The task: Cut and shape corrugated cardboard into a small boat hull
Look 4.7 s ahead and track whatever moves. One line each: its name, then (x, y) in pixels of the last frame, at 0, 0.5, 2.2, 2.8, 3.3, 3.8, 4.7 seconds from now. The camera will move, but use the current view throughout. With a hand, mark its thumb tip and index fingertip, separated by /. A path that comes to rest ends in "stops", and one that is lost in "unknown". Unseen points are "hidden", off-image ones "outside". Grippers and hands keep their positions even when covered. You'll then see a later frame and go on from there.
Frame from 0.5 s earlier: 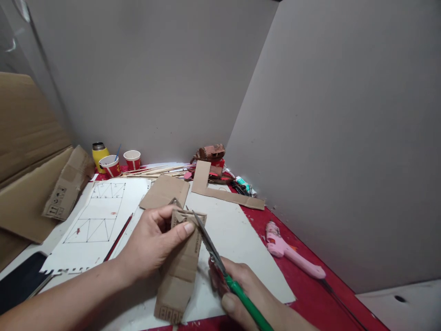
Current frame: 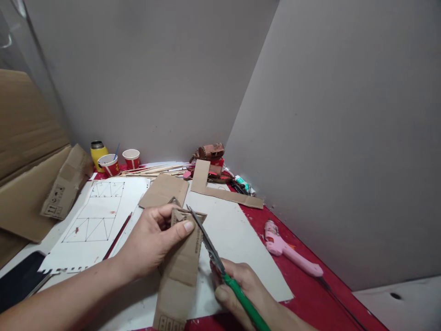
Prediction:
corrugated cardboard strip: (181, 269) (190, 289) (162, 182) (162, 186) (162, 188) (156, 195) (163, 202)
scissors with green and red handles: (222, 270) (247, 242) hidden (219, 267) stops
left hand: (198, 223)/(192, 230) (217, 251)/(214, 234) (188, 212)/(184, 219) (192, 214)/(188, 220) (193, 213)/(191, 216) (190, 209)/(189, 210) (194, 216)/(193, 208)
right hand: (211, 292)/(218, 293) (232, 250)/(228, 262) unknown

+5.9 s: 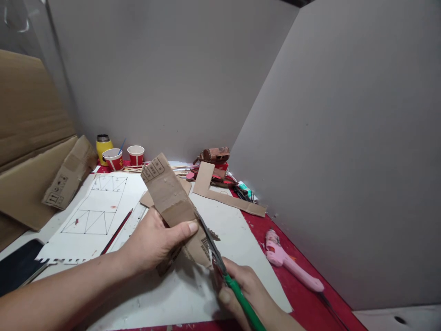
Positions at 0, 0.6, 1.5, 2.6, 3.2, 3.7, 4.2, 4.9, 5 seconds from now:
corrugated cardboard strip: (176, 209) (182, 217) (190, 235) (200, 258) (199, 258) (203, 268) (201, 274) (201, 269) (193, 269)
left hand: (203, 224)/(200, 217) (198, 217)/(196, 216) (201, 217)/(200, 220) (200, 217)/(196, 221) (196, 210)/(194, 211) (202, 219)/(199, 221) (210, 231)/(207, 231) (200, 217)/(199, 228) (202, 220)/(203, 231)
right hand: (214, 291)/(216, 289) (212, 293)/(211, 287) (215, 293)/(208, 291) (207, 284)/(212, 287) (206, 287)/(212, 292) (206, 285)/(207, 290) (207, 292)/(211, 285) (208, 282)/(213, 282) (209, 286)/(215, 281)

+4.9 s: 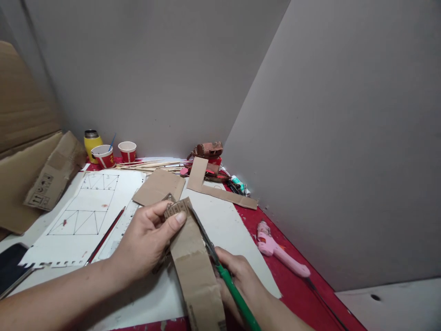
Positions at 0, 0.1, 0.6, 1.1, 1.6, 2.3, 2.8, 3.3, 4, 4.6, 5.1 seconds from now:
corrugated cardboard strip: (194, 267) (186, 266) (184, 266) (168, 220) (181, 209) (176, 206) (168, 220) (169, 220) (166, 222) (164, 221) (160, 223)
scissors with green and red handles: (218, 264) (217, 263) (220, 265) (223, 246) (230, 221) (238, 221) stops
left hand: (192, 214)/(192, 224) (194, 216)/(196, 227) (194, 215)/(196, 224) (166, 182)/(171, 179) (165, 201)/(186, 199) (158, 237)/(176, 235) (158, 249)/(168, 248) (161, 253)/(162, 257) (154, 261)/(160, 259) (148, 276)/(153, 276) (151, 269)/(155, 268)
right hand: (202, 277)/(207, 276) (203, 280)/(209, 275) (209, 286)/(213, 282) (209, 259)/(222, 261) (234, 231)/(239, 229) (179, 197)/(180, 192) (173, 206)/(175, 206) (175, 203)/(171, 193) (174, 202)/(170, 198) (179, 200)/(171, 193) (165, 203)/(166, 202)

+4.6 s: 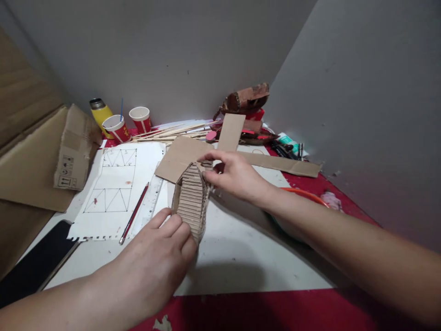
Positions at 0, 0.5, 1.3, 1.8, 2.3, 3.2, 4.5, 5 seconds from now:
corrugated cardboard strip: (192, 200) (187, 200) (186, 208) (187, 206) (202, 231) (174, 175) (182, 194) (191, 219)
scissors with green and red handles: (295, 195) (295, 195) (295, 195) (295, 195) (295, 195) (295, 195) outside outside
long thin cardboard sliver: hidden hidden hidden hidden (217, 213) outside hidden hidden
left hand: (180, 256)/(186, 257) (183, 249)/(187, 249) (187, 253)/(190, 250) (179, 243)/(197, 236) (169, 283)/(203, 263) (207, 212)/(190, 192) (224, 247)/(199, 217) (268, 296)/(225, 238)
right hand: (207, 173)/(196, 165) (190, 177)/(190, 175) (185, 183)/(191, 175) (186, 180)/(191, 175) (213, 183)/(209, 192) outside/(280, 312) outside outside/(353, 326)

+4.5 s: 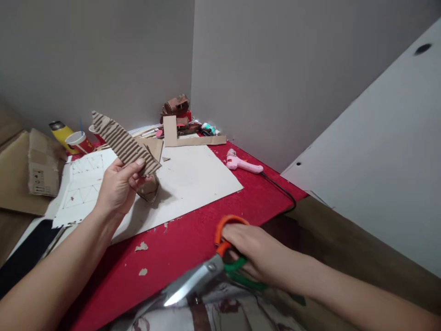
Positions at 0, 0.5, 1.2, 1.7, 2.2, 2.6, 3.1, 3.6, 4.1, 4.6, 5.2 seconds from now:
corrugated cardboard strip: (125, 145) (124, 144) (123, 112) (131, 122) (134, 124) (134, 123) (136, 125) (136, 127) (121, 114) (132, 118) (134, 121)
scissors with green and red handles: (220, 261) (246, 204) (191, 160) (188, 162) (190, 167) (189, 169) (188, 168) (191, 163) (189, 168) stops
left hand: (149, 163)/(140, 161) (152, 158)/(145, 156) (152, 125)/(147, 123) (156, 134)/(149, 133) (158, 136)/(151, 135) (159, 134)/(153, 133) (159, 136)/(153, 135) (161, 136)/(156, 137) (151, 129)/(149, 136) (162, 137)/(158, 139) (160, 141)/(159, 143)
right hand: (239, 257)/(235, 259) (236, 219)/(228, 196) (183, 175)/(186, 171) (187, 172)/(187, 177) (184, 177)/(193, 182) (183, 179)/(194, 184) (184, 180)/(192, 184) (188, 171)/(197, 181) (185, 179)/(188, 181) (184, 181)/(187, 183) (186, 180)/(192, 185)

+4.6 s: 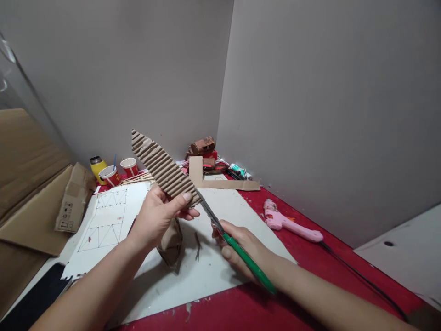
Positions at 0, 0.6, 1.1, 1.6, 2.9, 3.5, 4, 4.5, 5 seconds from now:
corrugated cardboard strip: (165, 170) (166, 173) (167, 191) (173, 215) (195, 234) (194, 242) (197, 249) (200, 249) (197, 266)
scissors with green and red handles: (224, 234) (224, 236) (233, 232) hidden (228, 239) (226, 242) (228, 245) (238, 221) (253, 220)
left hand: (195, 194)/(189, 193) (192, 198)/(190, 198) (167, 202)/(175, 167) (182, 192)/(181, 185) (204, 200)/(203, 195) (202, 198)/(203, 205) (205, 201)/(205, 209) (216, 210)/(216, 219) (216, 225)/(217, 241)
right hand: (216, 249)/(217, 244) (219, 250)/(224, 250) (224, 250)/(239, 240) unknown

